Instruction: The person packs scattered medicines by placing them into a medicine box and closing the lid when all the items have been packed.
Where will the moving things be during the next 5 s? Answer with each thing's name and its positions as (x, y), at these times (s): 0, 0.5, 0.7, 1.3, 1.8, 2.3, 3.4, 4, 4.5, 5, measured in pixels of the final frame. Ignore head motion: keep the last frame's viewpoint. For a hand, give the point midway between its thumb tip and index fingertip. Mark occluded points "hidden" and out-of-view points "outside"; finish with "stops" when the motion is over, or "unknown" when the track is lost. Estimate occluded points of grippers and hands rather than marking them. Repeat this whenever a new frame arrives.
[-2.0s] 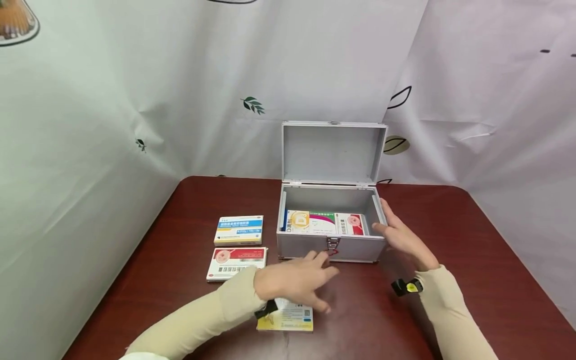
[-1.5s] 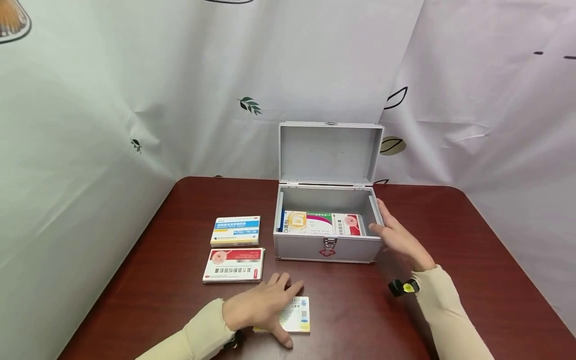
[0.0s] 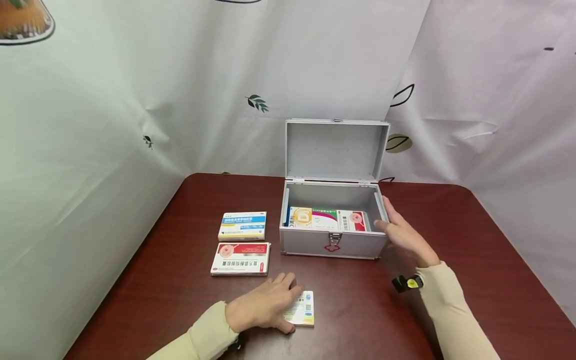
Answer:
yellow and white medicine carton: (292, 309) (295, 292) (299, 278) (296, 256) (301, 235) (316, 209) (310, 212) (306, 222) stops
left hand: (293, 319) (296, 298) (301, 284) (305, 240) (309, 225) (319, 201) (317, 200) (308, 219) stops

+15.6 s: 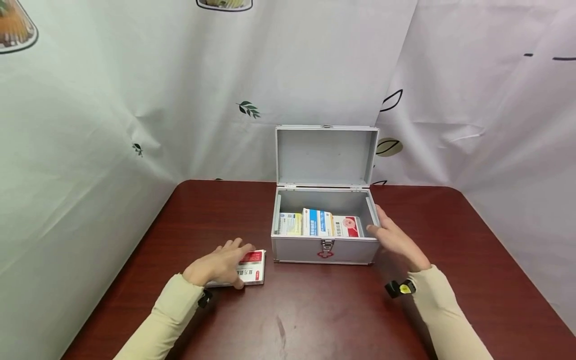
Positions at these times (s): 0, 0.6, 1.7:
red and white medicine carton: (239, 268) (236, 247) (300, 213)
left hand: (243, 271) (243, 245) (308, 210)

